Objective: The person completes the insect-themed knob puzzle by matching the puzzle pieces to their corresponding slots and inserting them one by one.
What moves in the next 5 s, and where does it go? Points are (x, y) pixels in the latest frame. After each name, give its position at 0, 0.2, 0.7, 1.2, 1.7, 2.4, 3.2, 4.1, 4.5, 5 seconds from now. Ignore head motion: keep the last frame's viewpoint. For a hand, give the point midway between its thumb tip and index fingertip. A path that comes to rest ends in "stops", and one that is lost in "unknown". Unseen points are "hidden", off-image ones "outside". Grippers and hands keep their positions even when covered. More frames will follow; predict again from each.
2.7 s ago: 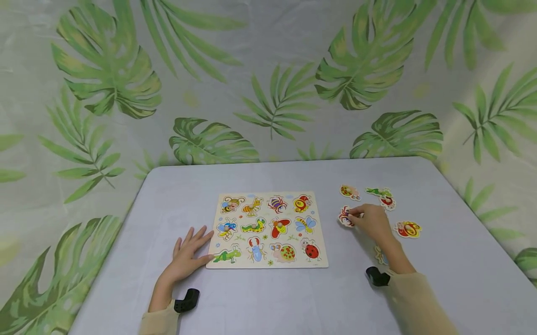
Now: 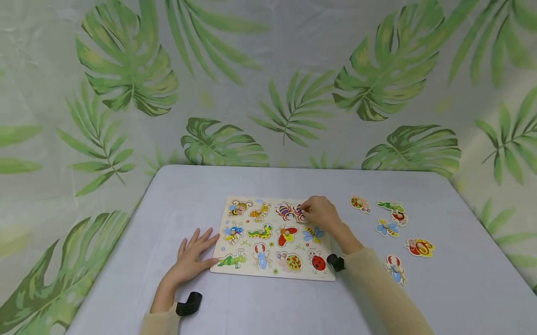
spider puzzle piece: (301, 213) (296, 213) (289, 213) stops
right hand: (305, 211) (302, 210) (294, 210) (289, 211) (287, 210) (287, 210) (298, 209) (319, 206) (330, 206) (348, 202)

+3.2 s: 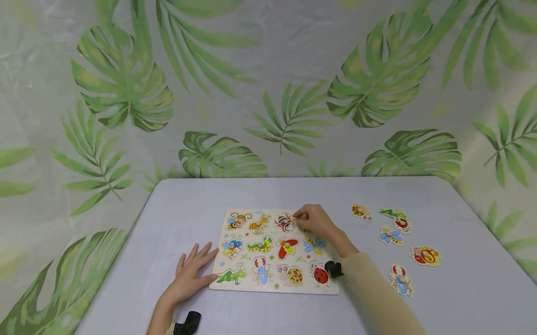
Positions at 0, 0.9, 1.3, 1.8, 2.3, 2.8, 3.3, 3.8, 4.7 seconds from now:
right hand: (297, 218) (319, 215) (330, 214) (348, 210) (361, 207) (362, 208) stops

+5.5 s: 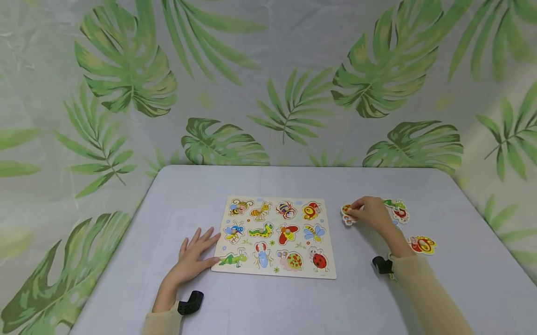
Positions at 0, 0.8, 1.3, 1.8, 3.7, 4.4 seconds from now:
snail puzzle piece: (349, 214) (338, 221) (328, 230) (318, 238) (293, 259) (292, 257)
right hand: (352, 210) (342, 219) (334, 229) (326, 236) (300, 256) (298, 256)

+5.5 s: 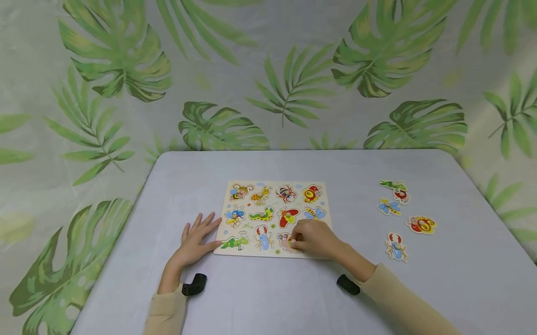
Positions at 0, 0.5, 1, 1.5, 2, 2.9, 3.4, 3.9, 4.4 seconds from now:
blue stag beetle puzzle piece: (396, 247) (396, 247) (396, 247) hidden hidden (396, 247) (395, 246) (395, 246) (385, 244)
right hand: (296, 242) (306, 239) (329, 234) (350, 234) (372, 237) (399, 244) (398, 247) (398, 247) (388, 243)

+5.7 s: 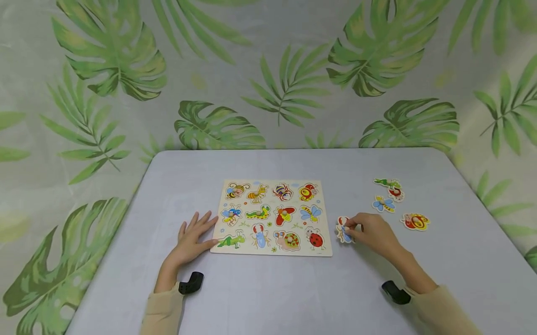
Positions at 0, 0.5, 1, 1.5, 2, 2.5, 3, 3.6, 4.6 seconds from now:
blue stag beetle puzzle piece: (345, 230) (330, 229) (314, 230) (300, 230) (283, 232) (270, 234) (263, 237) stops
right hand: (349, 229) (332, 229) (318, 230) (304, 229) (286, 231) (274, 233) (266, 236) stops

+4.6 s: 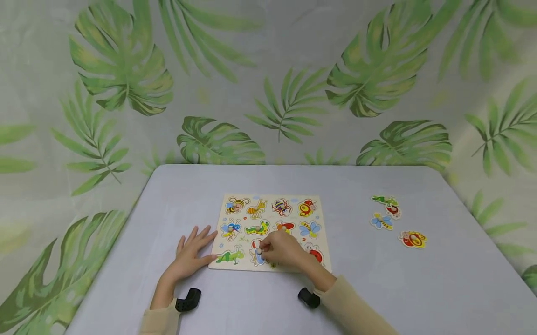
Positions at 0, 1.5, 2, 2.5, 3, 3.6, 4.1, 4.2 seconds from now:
right hand: (265, 251) (319, 231) (343, 225) (362, 220) (379, 217) stops

